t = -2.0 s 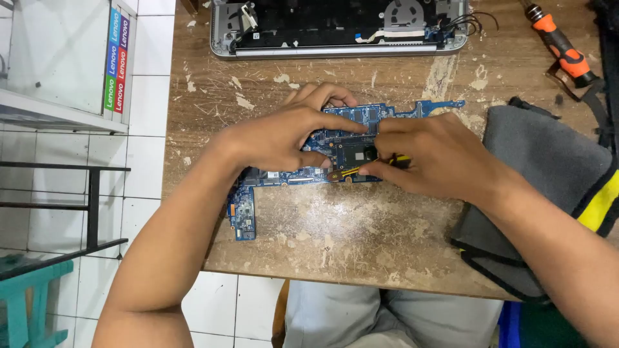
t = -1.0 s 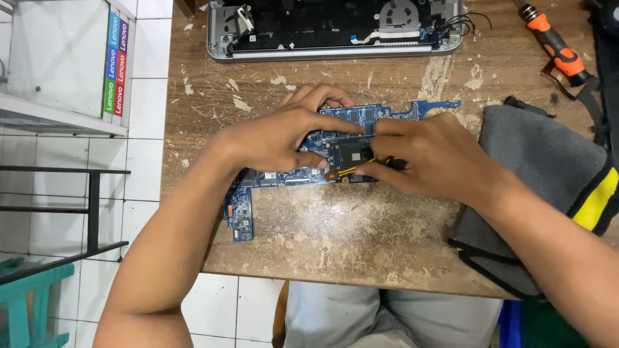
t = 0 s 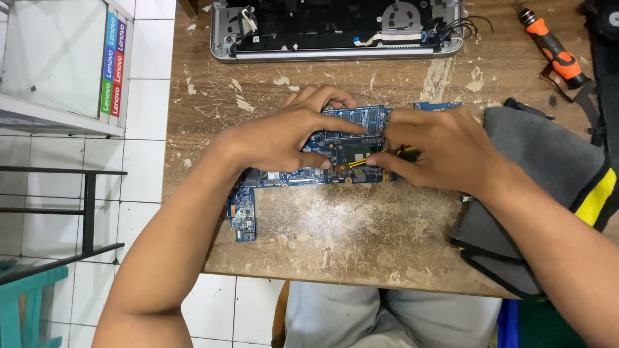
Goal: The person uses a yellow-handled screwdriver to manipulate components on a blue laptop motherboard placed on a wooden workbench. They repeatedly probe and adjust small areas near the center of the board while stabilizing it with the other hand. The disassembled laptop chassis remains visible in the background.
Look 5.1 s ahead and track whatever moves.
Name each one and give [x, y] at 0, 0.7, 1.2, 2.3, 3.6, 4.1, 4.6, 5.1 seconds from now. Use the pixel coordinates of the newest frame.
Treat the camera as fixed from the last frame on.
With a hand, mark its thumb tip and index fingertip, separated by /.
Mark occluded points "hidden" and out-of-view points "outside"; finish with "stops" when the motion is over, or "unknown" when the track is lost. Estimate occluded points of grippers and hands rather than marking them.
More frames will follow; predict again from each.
small yellow and black handled brush tool: [379, 156] [382, 161] [383, 166] [381, 158] [376, 164] [374, 159] stops
right hand: [371, 155]/[406, 156] [373, 163]/[402, 160] [373, 168]/[400, 164] [371, 162]/[395, 155] [360, 168]/[393, 163] [362, 164]/[392, 157] [361, 169]/[382, 161] [362, 163]/[388, 154]

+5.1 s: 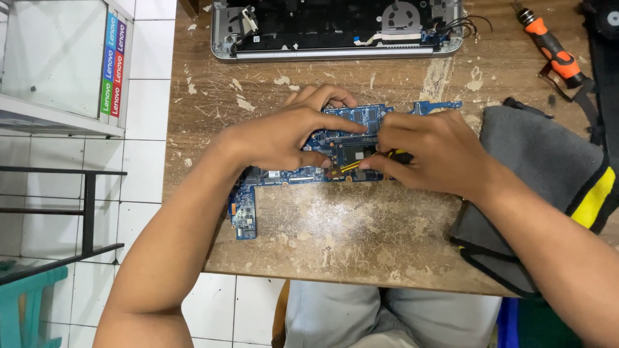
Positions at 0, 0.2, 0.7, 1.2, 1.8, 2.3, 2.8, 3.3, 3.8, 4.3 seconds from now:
small yellow and black handled brush tool: [371, 159] [369, 161] [375, 159] [368, 167] [379, 158] [385, 158] [395, 155] [401, 158] [386, 165] [401, 161]
right hand: [362, 162]/[388, 153] [360, 165]/[387, 157] [366, 162]/[399, 161] [358, 170]/[381, 164] [371, 158]/[403, 153] [374, 161]/[406, 156] [387, 155]/[425, 152] [398, 162]/[435, 155] [383, 169]/[408, 166] [397, 165]/[439, 159]

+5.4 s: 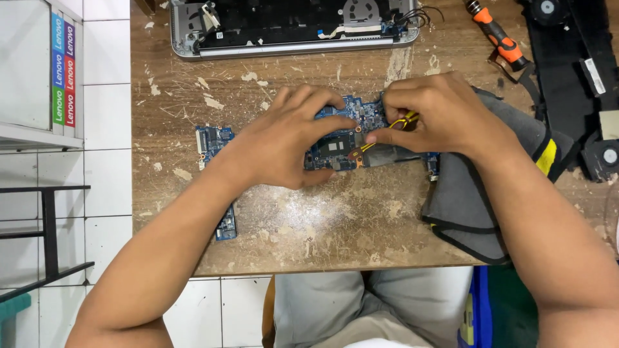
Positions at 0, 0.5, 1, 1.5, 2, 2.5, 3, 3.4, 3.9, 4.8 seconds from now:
small yellow and black handled brush tool: [386, 133] [381, 138] [381, 138] [381, 137] [380, 137] [381, 137] [380, 138] [378, 135] [352, 154] [350, 149]
left hand: [331, 180]/[352, 128] [314, 178]/[349, 131] [319, 178]/[350, 130] [321, 180]/[352, 133] [321, 180]/[350, 133] [320, 178]/[350, 133] [316, 173]/[348, 131] [315, 166]/[348, 131] [313, 160]/[344, 137] [308, 155]/[348, 134]
right hand: [369, 140]/[406, 123] [366, 144]/[403, 128] [366, 142]/[401, 128] [366, 141]/[401, 127] [365, 141]/[400, 127] [365, 141]/[399, 127] [365, 141]/[399, 127] [363, 143]/[395, 125] [337, 168]/[365, 146] [338, 155]/[362, 139]

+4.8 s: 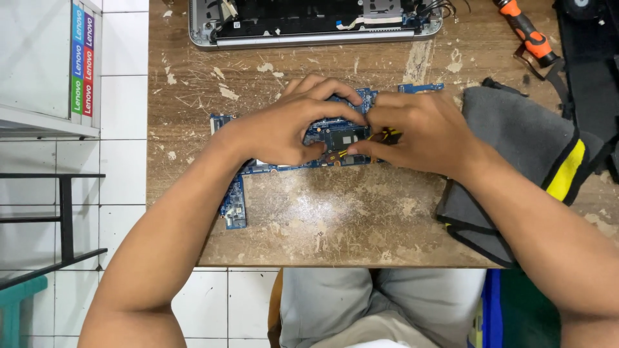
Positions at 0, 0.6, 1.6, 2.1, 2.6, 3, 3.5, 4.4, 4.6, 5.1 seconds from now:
small yellow and black handled brush tool: [365, 144] [387, 141] [399, 123] [385, 122] [383, 125] [369, 135] [380, 133] [394, 119] [390, 120] [389, 120]
left hand: [322, 148]/[363, 128] [320, 151]/[366, 130] [336, 146]/[367, 116] [336, 147]/[367, 116] [323, 141]/[365, 113] [316, 138]/[364, 113] stops
right hand: [352, 150]/[377, 134] [376, 148]/[423, 136] [386, 131]/[425, 120] [371, 129]/[416, 121] [372, 130]/[409, 125] [356, 139]/[395, 131] [368, 138]/[411, 130] [381, 127]/[431, 112] [375, 127]/[424, 116] [375, 126]/[422, 115]

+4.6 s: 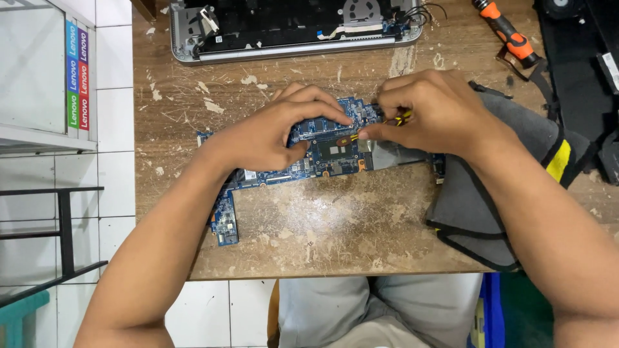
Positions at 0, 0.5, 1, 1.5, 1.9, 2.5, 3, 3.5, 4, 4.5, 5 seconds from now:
small yellow and black handled brush tool: [374, 129] [373, 129] [404, 104] [401, 108] [400, 109] [396, 115] [391, 118] [390, 117] [389, 120] [378, 130] [353, 143]
left hand: [302, 149]/[348, 126] [301, 148]/[348, 124] [352, 169]/[356, 123] [355, 172]/[370, 140] [358, 173]/[374, 151] [353, 173]/[370, 144] [352, 168]/[375, 146] [347, 164]/[373, 146] [316, 148]/[337, 143] [309, 147]/[335, 143] [317, 149]/[334, 142]
right hand: [361, 136]/[408, 124] [360, 135]/[406, 123] [380, 110]/[420, 105] [380, 109]/[423, 104] [380, 112]/[422, 106] [377, 117]/[416, 110] [375, 117]/[416, 111] [375, 119]/[411, 112] [375, 120]/[414, 115] [363, 137]/[407, 125] [339, 146]/[379, 140]

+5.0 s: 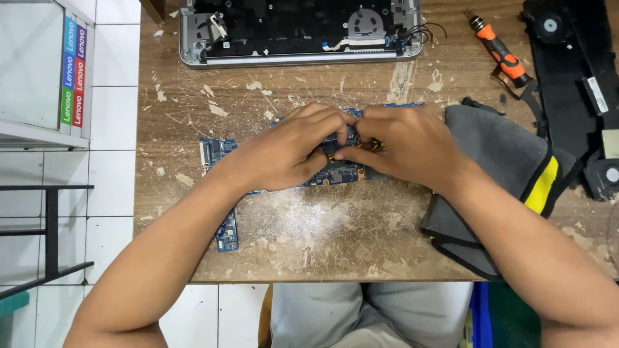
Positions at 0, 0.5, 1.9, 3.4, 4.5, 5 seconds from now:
small yellow and black handled brush tool: [354, 150] [360, 145] [363, 147] [364, 143] [364, 142] [366, 138]
left hand: [319, 154]/[337, 149] [319, 161]/[340, 151] [332, 165]/[341, 155] [331, 162]/[328, 159] [334, 160]/[327, 154] [334, 189]/[345, 148]
right hand: [340, 153]/[379, 148] [354, 146]/[385, 140] [353, 150]/[379, 143] [352, 150]/[386, 138] [352, 145]/[385, 135] [355, 139]/[387, 131]

